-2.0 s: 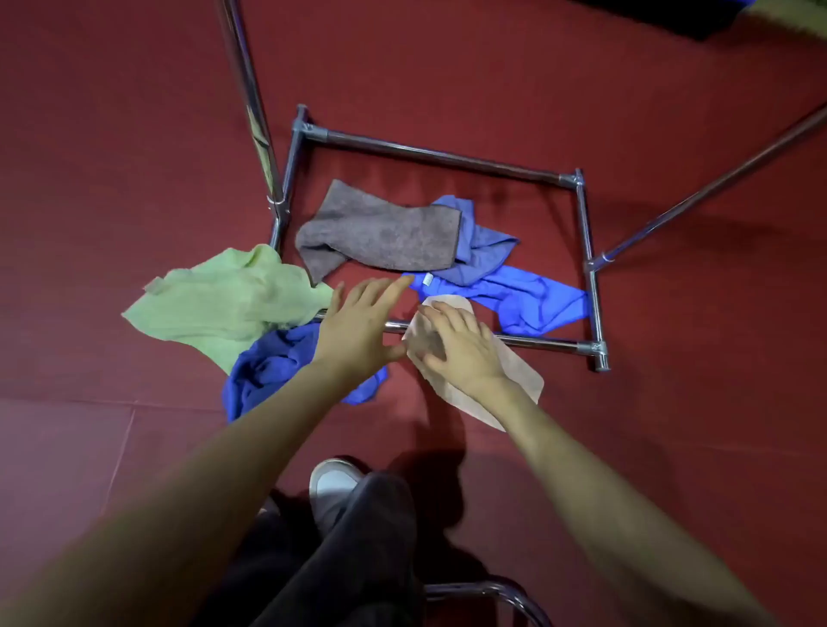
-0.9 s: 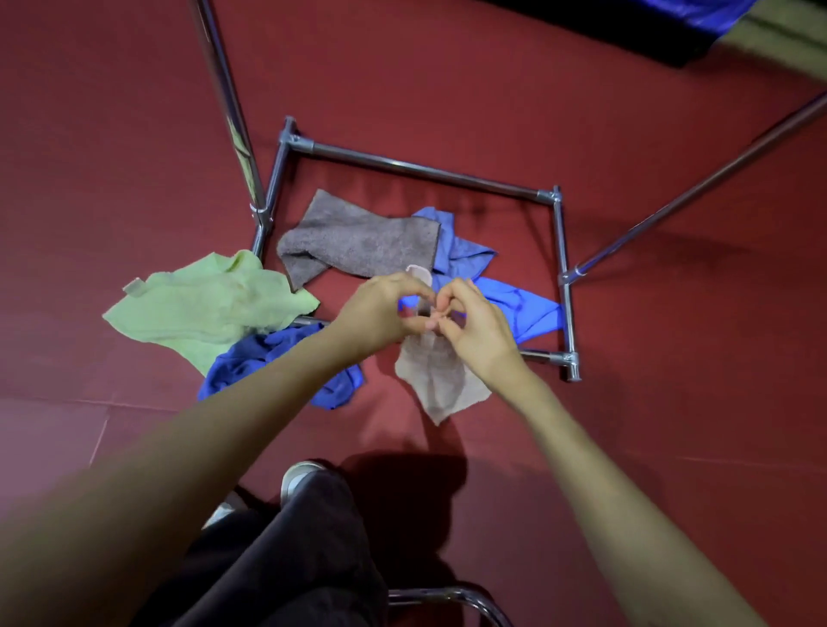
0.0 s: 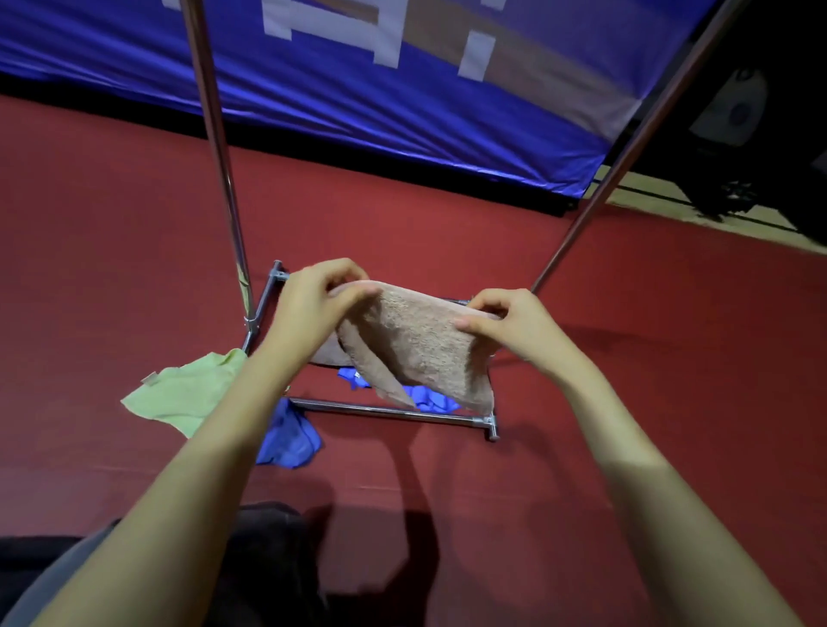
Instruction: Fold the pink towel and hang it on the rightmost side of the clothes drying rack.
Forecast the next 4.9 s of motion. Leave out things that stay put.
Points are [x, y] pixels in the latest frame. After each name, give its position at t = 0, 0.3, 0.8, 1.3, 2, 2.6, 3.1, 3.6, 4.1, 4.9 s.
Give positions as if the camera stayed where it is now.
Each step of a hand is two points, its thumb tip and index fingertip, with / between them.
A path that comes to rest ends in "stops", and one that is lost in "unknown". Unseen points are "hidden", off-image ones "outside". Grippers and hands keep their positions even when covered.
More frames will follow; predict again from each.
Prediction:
pink towel: [420, 343] [409, 361] [409, 338] [406, 354] [431, 369] [408, 375] [416, 315] [377, 342] [403, 319] [414, 311]
left hand: [376, 285]/[366, 291] [349, 308]/[342, 302] [320, 283]/[300, 297] [311, 265]/[309, 269] [418, 302]/[419, 297] [428, 304]/[428, 288] [384, 285]/[391, 279] [346, 271]/[351, 256] [337, 275]/[341, 266] [349, 255]/[355, 253]
right hand: [453, 324]/[465, 326] [474, 310]/[475, 309] [504, 307]/[512, 309] [509, 301]/[525, 304] [437, 300]/[433, 296] [424, 292]/[423, 291] [454, 298]/[455, 290] [453, 308]/[455, 303] [467, 275]/[483, 261] [459, 304]/[456, 254]

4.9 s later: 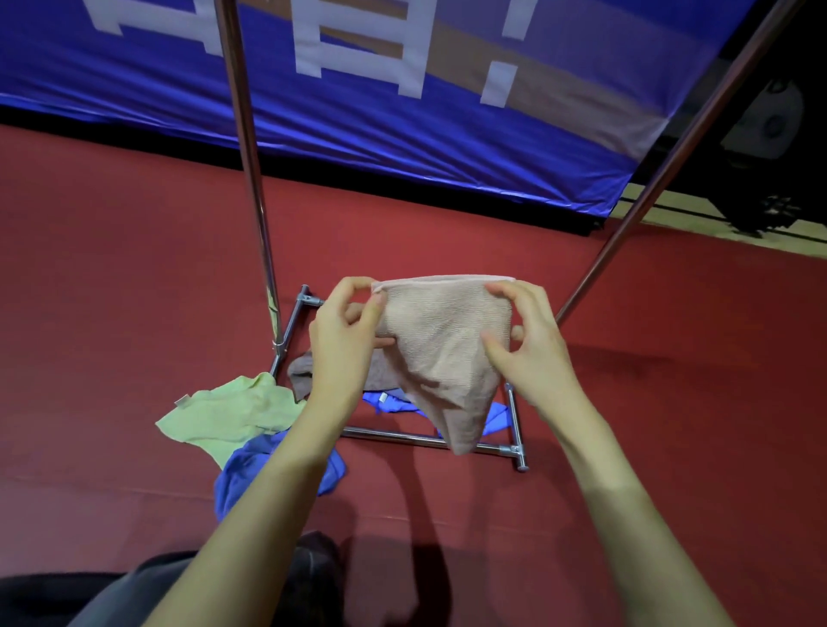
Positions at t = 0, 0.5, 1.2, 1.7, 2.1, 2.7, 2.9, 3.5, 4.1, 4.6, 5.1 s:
pink towel: [443, 346] [457, 333] [459, 325] [463, 331] [455, 344] [450, 341] [448, 347] [469, 325] [584, 169] outside outside
left hand: [378, 291]/[385, 289] [381, 307]/[399, 305] [408, 327]/[427, 247] [435, 331]/[443, 250] [434, 316]/[451, 264] [442, 308]/[445, 274] [448, 300]/[449, 285] [450, 273]/[463, 238] [506, 98]/[541, 27] outside outside
right hand: [488, 338]/[485, 288] [506, 344]/[505, 279] [501, 327]/[506, 263] [485, 329]/[494, 255] [471, 319]/[454, 276] [469, 321]/[464, 288] [467, 340]/[459, 299] [472, 260]/[475, 242] [592, 212]/[613, 180] outside outside

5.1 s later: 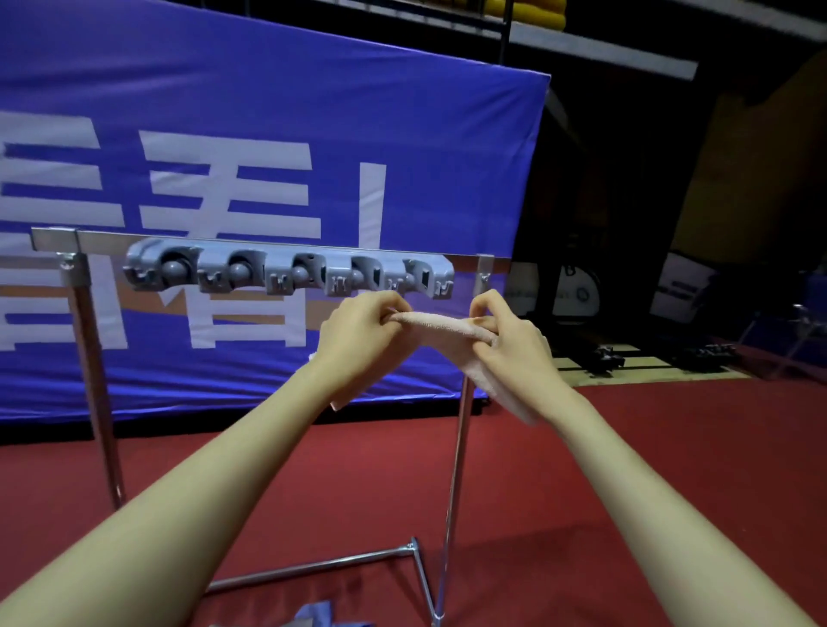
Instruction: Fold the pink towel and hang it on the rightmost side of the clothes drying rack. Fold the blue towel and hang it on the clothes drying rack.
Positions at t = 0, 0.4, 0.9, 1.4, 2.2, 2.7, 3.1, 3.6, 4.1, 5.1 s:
pink towel: [442, 332] [465, 270] [452, 302] [446, 314] [479, 311] stops
left hand: [417, 328]/[415, 327] [441, 261]/[444, 266] [417, 302]/[434, 279] [440, 341]/[448, 287] [360, 463]/[369, 436] outside outside outside outside/[318, 626] outside
right hand: [483, 345]/[473, 319] [495, 271]/[489, 251] [483, 308]/[465, 276] [454, 338]/[451, 288] [411, 465]/[422, 432] outside outside outside outside [319, 616]/[314, 605]

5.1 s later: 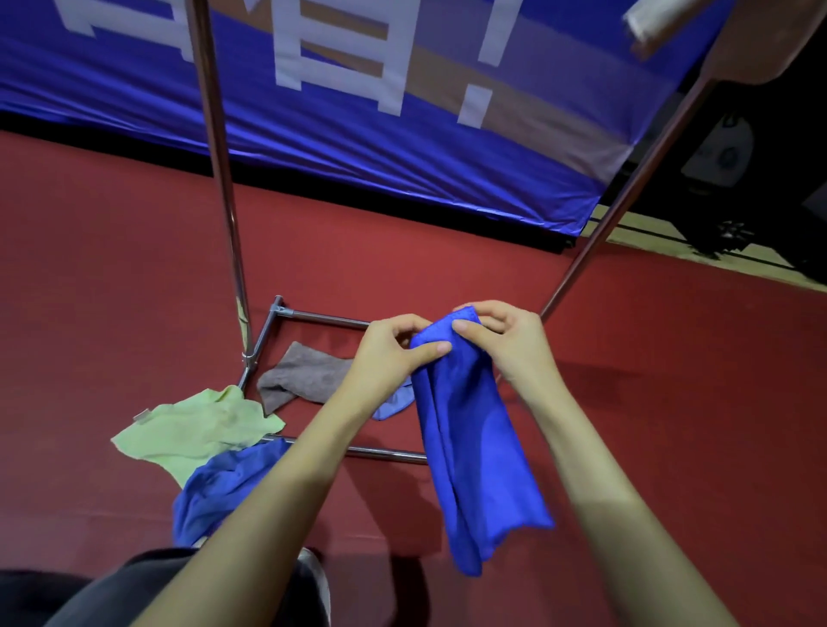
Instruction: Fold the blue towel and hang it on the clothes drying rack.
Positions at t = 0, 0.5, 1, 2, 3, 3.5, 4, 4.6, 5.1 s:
bright blue towel: [472, 433] [450, 355] [455, 385] [476, 397] [465, 409] [421, 376] [426, 392] [430, 346] [450, 345]
left hand: [448, 347]/[445, 337] [421, 340]/[415, 343] [334, 336]/[325, 337] [439, 334]/[447, 317] [458, 323]/[457, 313] [414, 299]/[430, 286] [409, 268]/[421, 246] [363, 274]/[375, 264] [362, 278]/[361, 271]
right hand: [454, 325]/[455, 311] [501, 292]/[502, 287] [558, 288]/[558, 283] [506, 326]/[505, 323] [465, 336]/[456, 324] [483, 336]/[480, 322] [458, 356]/[460, 332] [507, 329]/[515, 324] [538, 322]/[522, 316]

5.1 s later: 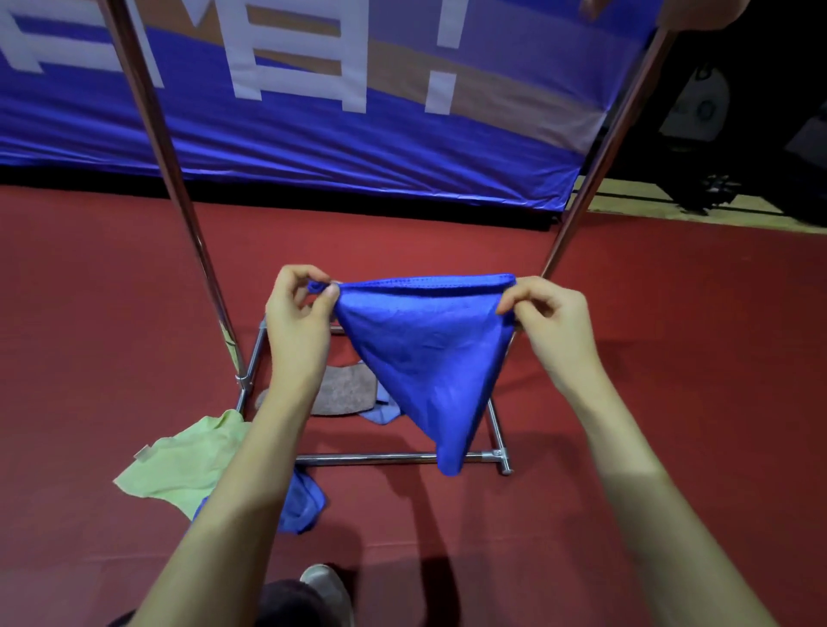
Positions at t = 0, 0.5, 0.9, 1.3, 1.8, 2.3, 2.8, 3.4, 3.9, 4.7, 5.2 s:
bright blue towel: [433, 346] [447, 341] [446, 355] [436, 401] [421, 333] [424, 395] [406, 366] [422, 371] [424, 367] [451, 347] [467, 315]
left hand: [332, 289]/[327, 283] [351, 305]/[380, 299] [393, 309]/[402, 286] [411, 314]/[421, 287] [342, 301]/[363, 269] [430, 311]/[427, 279] [393, 303]/[413, 289] [389, 307]/[412, 299] [388, 307]/[411, 299] [395, 300]/[392, 288] [438, 302]/[433, 252]
right hand: [519, 311]/[500, 307] [503, 310]/[498, 271] [487, 320]/[473, 278] [449, 327]/[431, 288] [490, 323]/[481, 278] [442, 340]/[423, 283] [446, 316]/[434, 285] [439, 336]/[426, 311] [447, 340]/[449, 330] [472, 291]/[482, 270] [488, 289]/[463, 267]

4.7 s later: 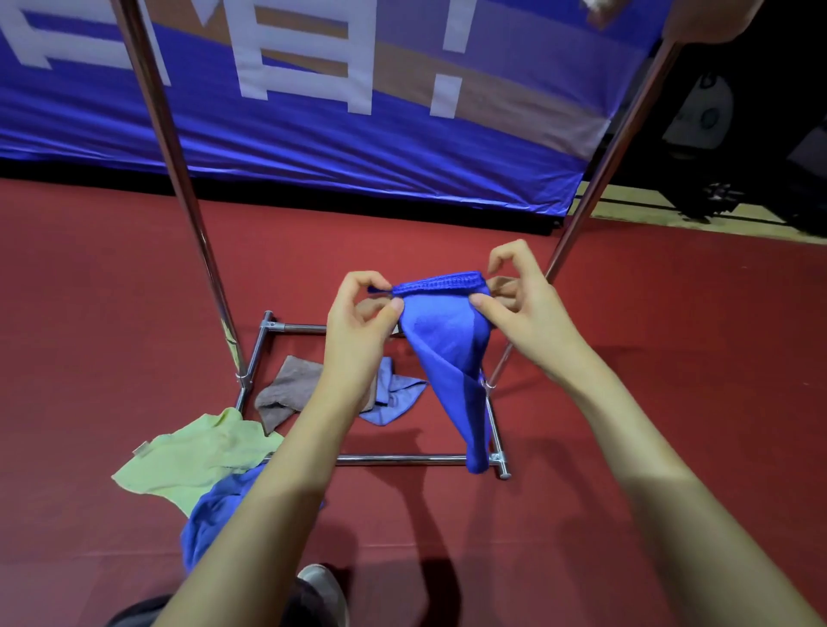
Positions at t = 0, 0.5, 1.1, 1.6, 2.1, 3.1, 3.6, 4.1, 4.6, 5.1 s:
bright blue towel: [452, 352] [469, 321] [480, 342] [475, 283] [509, 174] [591, 72] [612, 80] [630, 49] outside outside
left hand: [398, 304]/[395, 292] [441, 307]/[436, 257] [430, 269]/[441, 246] [468, 278]/[470, 223] [455, 130]/[477, 24] [539, 18]/outside outside outside outside outside
right hand: [474, 297]/[485, 276] [490, 295]/[466, 273] [482, 284]/[458, 225] [504, 258]/[501, 225] [536, 128]/[550, 71] [633, 38]/outside outside outside outside outside

